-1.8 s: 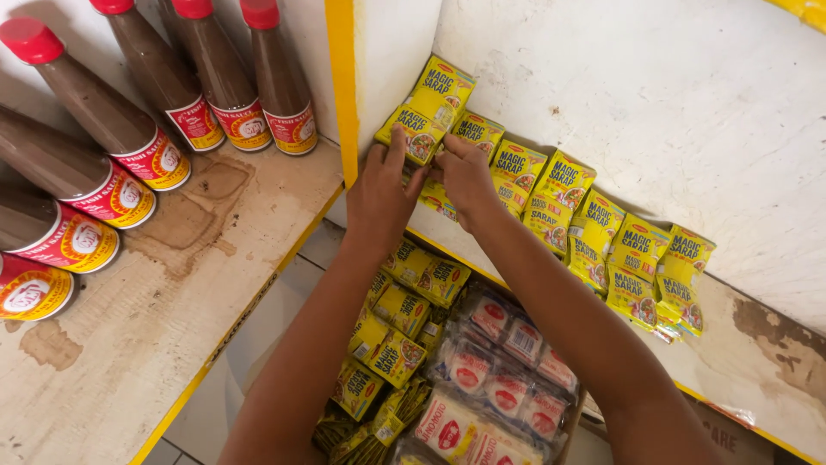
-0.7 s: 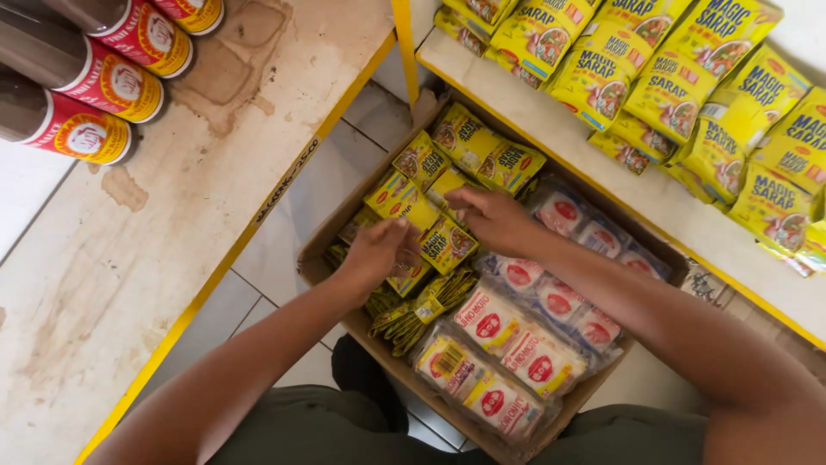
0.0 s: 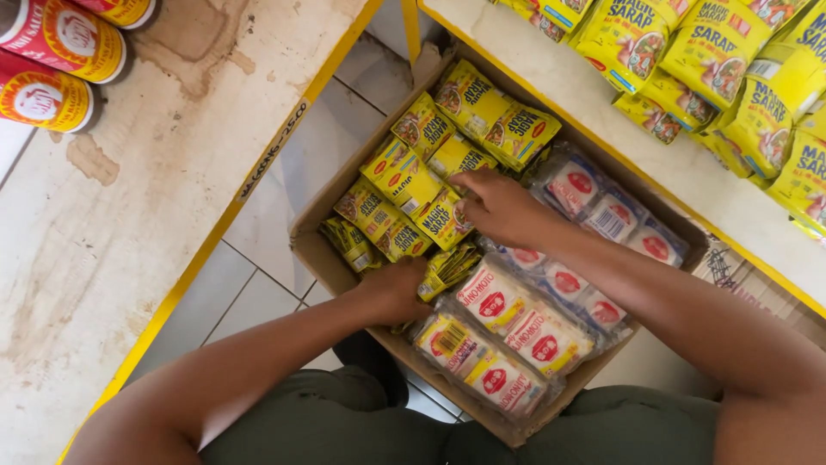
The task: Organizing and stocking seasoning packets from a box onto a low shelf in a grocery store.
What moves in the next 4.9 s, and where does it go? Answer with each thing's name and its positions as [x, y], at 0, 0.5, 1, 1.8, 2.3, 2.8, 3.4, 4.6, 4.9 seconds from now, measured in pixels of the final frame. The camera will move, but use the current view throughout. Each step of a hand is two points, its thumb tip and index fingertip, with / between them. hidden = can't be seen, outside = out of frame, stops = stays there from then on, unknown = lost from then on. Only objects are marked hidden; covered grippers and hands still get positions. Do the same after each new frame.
yellow Magic Sarap packet bundle: [441, 274] [413, 291] [423, 286] [472, 176] [514, 142] outside outside outside outside
left hand: [430, 311]/[421, 274] [404, 299]/[407, 282] [406, 292]/[420, 265] [434, 172]/[443, 150] [470, 125]/[463, 72] outside outside [373, 168]/[381, 177] [394, 201]/[395, 203]
right hand: [462, 206]/[452, 181] [435, 256]/[418, 222] [426, 306]/[393, 227] [492, 172]/[476, 143] [540, 129]/[522, 97] outside outside [477, 151]/[461, 121] [449, 191]/[434, 169]

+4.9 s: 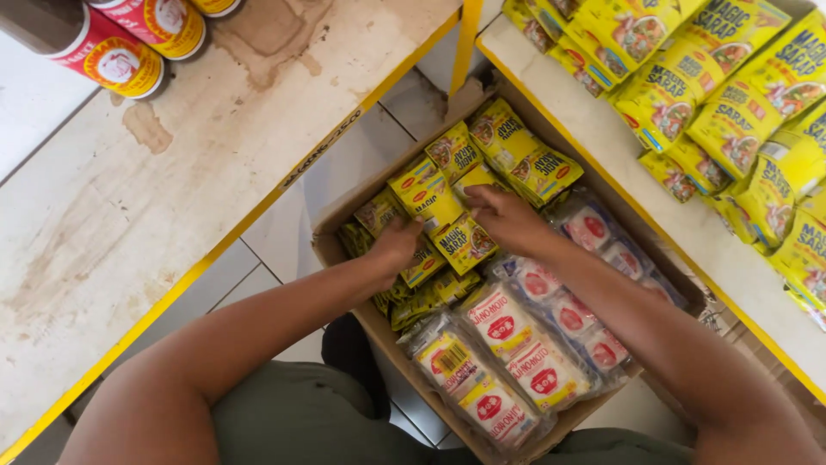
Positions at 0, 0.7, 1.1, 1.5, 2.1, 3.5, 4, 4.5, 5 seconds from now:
yellow Magic Sarap packet bundle: [443, 216] [451, 209] [501, 206] [614, 123] [795, 27] [707, 27] [712, 54] stops
left hand: [421, 217]/[420, 219] [446, 219]/[435, 201] [480, 203]/[475, 181] [550, 211]/[540, 144] [667, 104]/[648, 59] [639, 77]/[629, 80] [438, 144]/[450, 159] [388, 219]/[387, 211] [384, 228]/[381, 194]
right hand: [477, 215]/[466, 192] [474, 216]/[469, 199] [517, 213]/[503, 170] [619, 143]/[612, 100] [799, 38]/[774, 35] [731, 38]/[728, 40] [570, 176]/[560, 139] [433, 255]/[436, 238] [415, 271]/[433, 254]

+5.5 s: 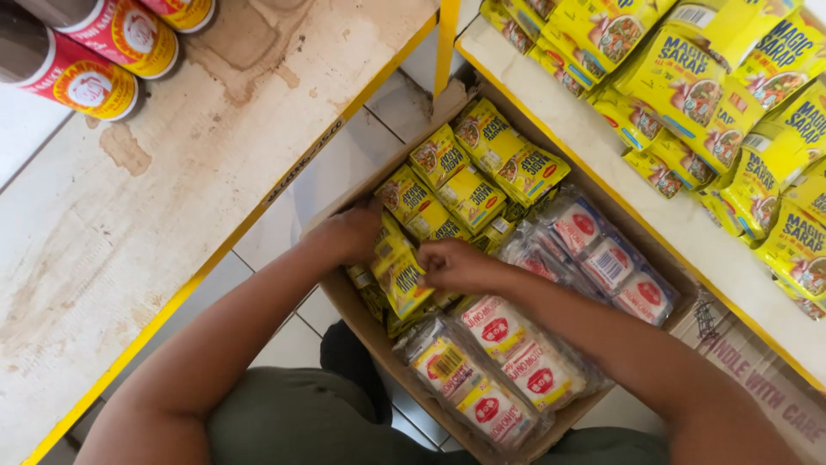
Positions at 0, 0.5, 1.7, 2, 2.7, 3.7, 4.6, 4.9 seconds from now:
yellow Magic Sarap packet bundle: [399, 265] [457, 284] outside [819, 80] [785, 54] [790, 96] stops
yellow Magic Sarap packet bundle: hidden hidden hidden [475, 239] [475, 239] hidden [399, 249] [390, 240]
left hand: [370, 253]/[370, 203] [422, 316]/[437, 285] [765, 219]/[750, 156] [741, 154]/[710, 142] [732, 123]/[708, 127] [590, 184]/[584, 184] [384, 266]/[383, 256] [365, 264]/[365, 253]
right hand: [421, 280]/[430, 271] [507, 263]/[500, 254] outside outside outside outside [435, 250]/[434, 223] [396, 291]/[394, 264]

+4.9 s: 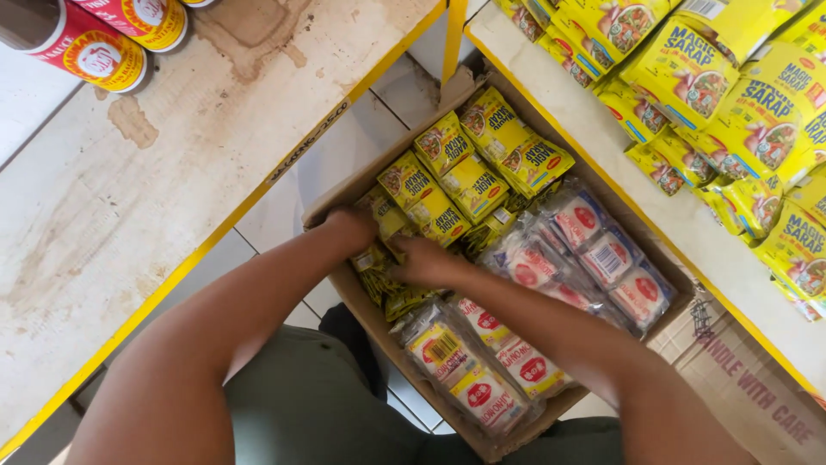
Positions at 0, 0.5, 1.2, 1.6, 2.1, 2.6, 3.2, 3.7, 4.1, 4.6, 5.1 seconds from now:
yellow Magic Sarap packet bundle: [387, 222] [385, 232] [499, 251] [601, 255] outside outside outside [818, 134] stops
yellow Magic Sarap packet bundle: [423, 199] [423, 199] [423, 199] [423, 199] [423, 199] [423, 199] [423, 199] [423, 199] [423, 199] [416, 199] [404, 209]
left hand: [362, 246]/[362, 235] [360, 242]/[364, 229] [485, 229]/[493, 203] [555, 221]/[561, 200] [810, 283]/[787, 266] outside/[805, 188] outside/[766, 191] [727, 163]/[657, 224] [447, 146]/[445, 176] [402, 193]/[393, 185] [404, 191]/[402, 197]
right hand: [392, 272]/[390, 246] [366, 272]/[370, 245] [519, 280]/[497, 226] [669, 345]/[650, 259] outside outside outside outside [734, 217]/[710, 198] [445, 224]/[443, 212] [429, 224]/[424, 206]

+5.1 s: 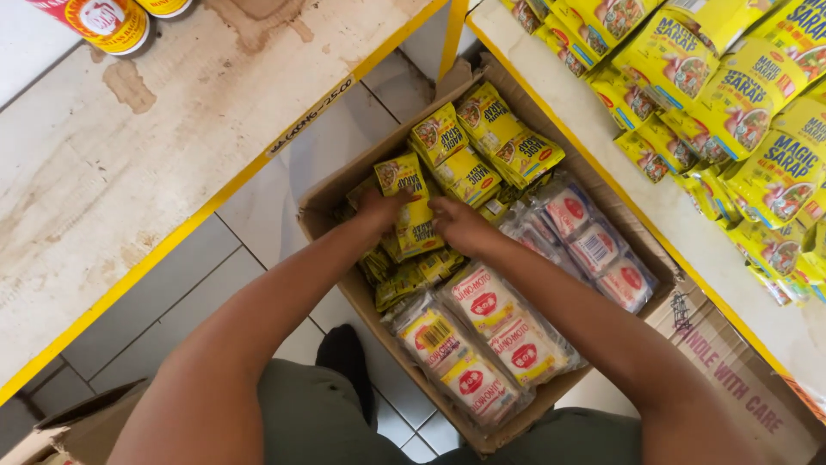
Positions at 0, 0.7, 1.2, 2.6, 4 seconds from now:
yellow Magic Sarap packet bundle: [409, 207] [427, 208] [485, 288] outside outside
left hand: [410, 188]/[407, 195] [437, 194]/[441, 185] [509, 285]/[508, 264] outside outside
right hand: [434, 222]/[429, 204] [495, 190]/[496, 157] [513, 295]/[485, 237] outside outside

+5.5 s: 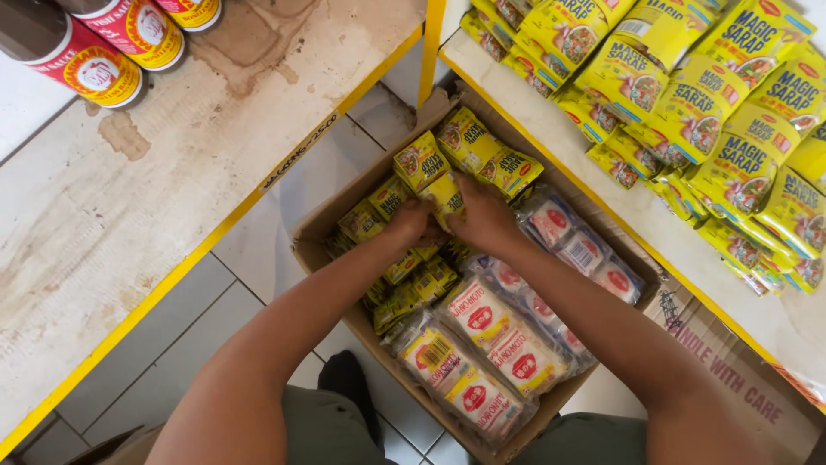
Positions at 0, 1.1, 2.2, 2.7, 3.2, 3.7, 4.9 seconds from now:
yellow Magic Sarap packet bundle: [434, 178] [493, 287] [730, 249] outside outside outside outside
left hand: [432, 201]/[438, 211] [470, 279]/[478, 246] [699, 332]/[692, 230] outside outside outside [450, 169]/[452, 161]
right hand: [447, 217]/[457, 173] [517, 290]/[507, 225] [739, 317]/[705, 237] outside outside outside [594, 213]/[585, 191]

